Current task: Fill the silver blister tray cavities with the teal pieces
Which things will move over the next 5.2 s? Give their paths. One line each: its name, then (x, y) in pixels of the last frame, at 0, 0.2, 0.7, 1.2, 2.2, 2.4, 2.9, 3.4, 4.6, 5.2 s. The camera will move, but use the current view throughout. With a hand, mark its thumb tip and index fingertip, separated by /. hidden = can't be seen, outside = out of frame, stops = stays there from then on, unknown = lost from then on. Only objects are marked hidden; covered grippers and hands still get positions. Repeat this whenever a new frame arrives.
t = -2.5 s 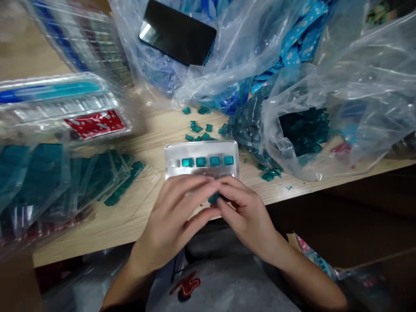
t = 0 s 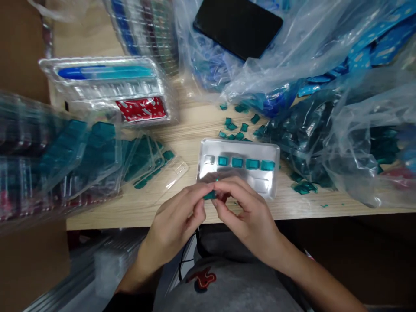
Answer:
clear blister tray: (239, 169) (239, 169) (239, 169) (239, 169) (238, 170) (235, 168) (247, 176) (242, 190) (203, 191) (158, 219)
teal square piece: (209, 195) (208, 176) (203, 160) (207, 160) (210, 161) (207, 159) (214, 164) (198, 197) (147, 194) (137, 235)
left hand: (200, 199)/(216, 187) (194, 180)/(199, 170) (211, 194)/(213, 190) (212, 192)/(219, 188) (220, 188)/(215, 197) (217, 188)/(216, 185) (219, 210)/(225, 197) (205, 213)/(228, 187) (109, 212)/(57, 204) (68, 219)/outside
right hand: (216, 199)/(205, 190) (215, 179)/(204, 170) (206, 162)/(205, 169) (206, 162)/(203, 163) (279, 200)/(274, 181) (275, 202)/(272, 181) (278, 202)/(282, 195) (299, 215)/(303, 215) (258, 173)/(255, 125) (186, 206)/(180, 182)

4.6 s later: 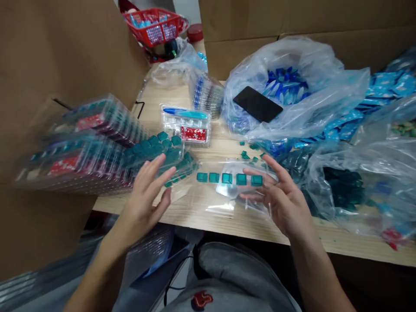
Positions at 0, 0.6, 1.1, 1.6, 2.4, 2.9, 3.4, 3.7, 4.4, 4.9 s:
clear blister tray: (226, 189) (179, 213) (184, 199) (181, 192) (191, 200) stops
teal square piece: (202, 177) (161, 221) (169, 197) (166, 200) (162, 205) stops
handful of teal pieces: hidden hidden hidden hidden hidden (359, 201) (374, 204) (370, 201) (374, 213) (387, 217)
teal square piece: hidden hidden hidden hidden hidden hidden hidden hidden (285, 188) (276, 196)
left hand: (168, 186)/(175, 165) (139, 186)/(128, 168) (171, 171)/(154, 146) (197, 211)/(200, 194) (253, 227)/(255, 221) (298, 213)/(311, 212) (378, 198)/(407, 194) (368, 194)/(378, 195) (285, 192)/(279, 188) (275, 200)/(276, 194)
right hand: (264, 181)/(264, 154) (201, 208)/(203, 187) (203, 201)/(194, 181) (206, 220)/(192, 203) (302, 176)/(306, 165) (354, 199)/(347, 184) (367, 200)/(356, 183) (357, 197)/(342, 177) (354, 198)/(350, 188) (364, 205)/(374, 195)

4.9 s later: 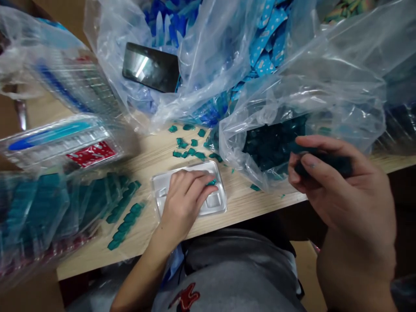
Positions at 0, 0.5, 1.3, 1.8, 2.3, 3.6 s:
handful of teal pieces: (323, 166) (316, 164) (228, 218) (223, 218) (235, 198) (222, 201)
teal square piece: hidden hidden (200, 212) (197, 218) (198, 183) hidden
left hand: (214, 186)/(213, 178) (209, 187)/(213, 178) (196, 217)/(197, 204) (192, 221)/(193, 213) (193, 187)/(195, 183) unknown
right hand: (298, 155)/(304, 140) (296, 157)/(302, 142) (203, 214)/(196, 204) (197, 218)/(204, 217) (223, 201)/(218, 183) (211, 214)/(203, 178)

